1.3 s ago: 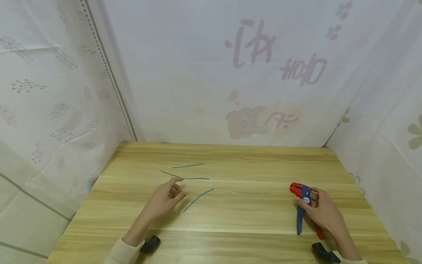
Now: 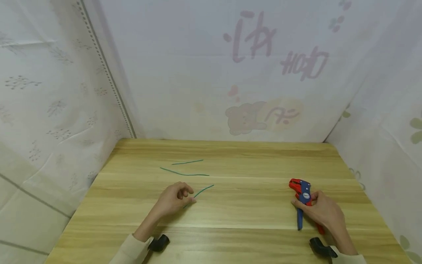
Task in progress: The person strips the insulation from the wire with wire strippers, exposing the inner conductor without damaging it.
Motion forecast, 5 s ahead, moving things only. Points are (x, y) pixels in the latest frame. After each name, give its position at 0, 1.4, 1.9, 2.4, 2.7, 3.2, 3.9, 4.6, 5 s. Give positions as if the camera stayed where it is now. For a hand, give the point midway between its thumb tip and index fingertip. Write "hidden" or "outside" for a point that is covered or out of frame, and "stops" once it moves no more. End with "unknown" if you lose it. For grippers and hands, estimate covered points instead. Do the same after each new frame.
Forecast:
red and blue wire stripper: (305, 199) (307, 198) (307, 196) (302, 191) (299, 190) (290, 186) (283, 181) (274, 176) (269, 174)
medium green wire: (197, 194) (195, 197) (191, 194) (192, 188) (193, 186) (198, 182) (204, 176) (206, 174) (208, 169)
left hand: (189, 199) (186, 200) (182, 197) (183, 192) (185, 191) (191, 188) (197, 181) (201, 177) (204, 172)
right hand: (301, 202) (300, 205) (297, 204) (290, 191) (287, 189) (282, 184) (273, 179) (263, 177) (257, 177)

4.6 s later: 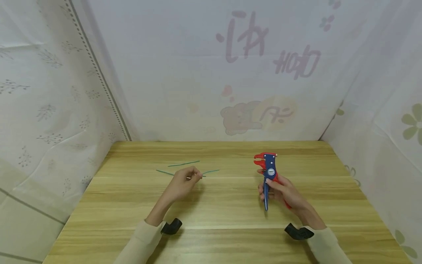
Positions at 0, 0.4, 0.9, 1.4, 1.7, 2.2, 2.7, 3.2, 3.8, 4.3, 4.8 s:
red and blue wire stripper: (270, 175) (265, 173) (261, 171) (256, 171) (254, 172) (252, 173) (250, 175) stops
medium green wire: (202, 175) (204, 170) (207, 165) (209, 163) (212, 163) (214, 164) stops
left hand: (197, 178) (200, 173) (202, 169) (204, 166) (208, 166) (209, 166) (210, 167) stops
right hand: (259, 176) (253, 177) (248, 175) (243, 175) (241, 175) (239, 176) (238, 178) (236, 180) stops

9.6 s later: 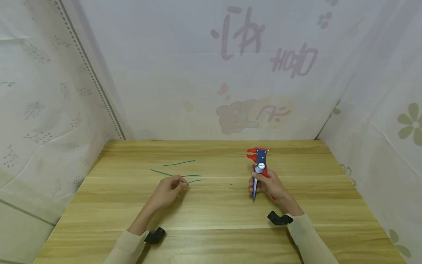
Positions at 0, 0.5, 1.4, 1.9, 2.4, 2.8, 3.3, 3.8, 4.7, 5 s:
medium green wire: (187, 183) (181, 186) (177, 191) stops
left hand: (182, 187) (176, 189) (172, 192) (173, 186) (176, 176) (178, 176) (176, 177) (174, 175) (178, 172) (181, 172)

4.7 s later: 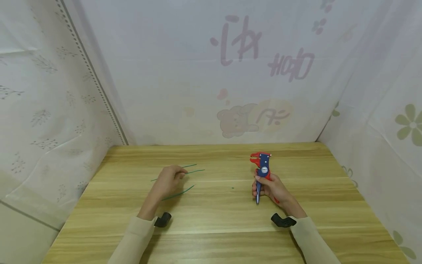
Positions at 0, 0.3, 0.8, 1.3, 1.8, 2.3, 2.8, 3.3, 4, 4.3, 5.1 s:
red and blue wire stripper: (264, 172) (263, 173) (261, 173) (259, 174) (257, 174) (256, 175) (254, 176) (251, 178) stops
long green wire: (179, 175) (183, 175) (188, 173) (193, 172) (197, 170) (202, 168) (206, 168) (208, 169) (210, 169) stops
left hand: (180, 176) (183, 175) (190, 174) (194, 172) (198, 170) (203, 169) (206, 169) (206, 170) (208, 170) stops
right hand: (250, 177) (249, 178) (248, 179) (246, 180) (245, 180) (243, 181) (242, 182) (239, 185) (237, 187) stops

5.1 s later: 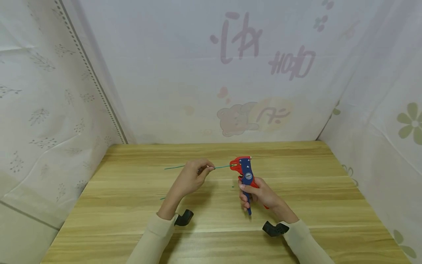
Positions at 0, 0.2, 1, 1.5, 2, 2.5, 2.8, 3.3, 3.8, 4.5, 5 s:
red and blue wire stripper: (249, 179) (248, 179) (247, 179) (248, 178) (251, 177) (254, 174) (257, 174) (263, 172) (266, 172) stops
long green wire: (212, 169) (212, 169) (209, 168) (205, 167) (200, 169) (193, 174) (188, 177) (181, 181) (174, 183) (169, 186) (168, 187)
left hand: (209, 170) (209, 170) (207, 170) (204, 169) (200, 172) (194, 176) (190, 179) (183, 183) (176, 185) (170, 188) (172, 186)
right hand: (236, 189) (236, 190) (233, 188) (234, 188) (238, 185) (241, 180) (244, 179) (248, 178) (252, 177) stops

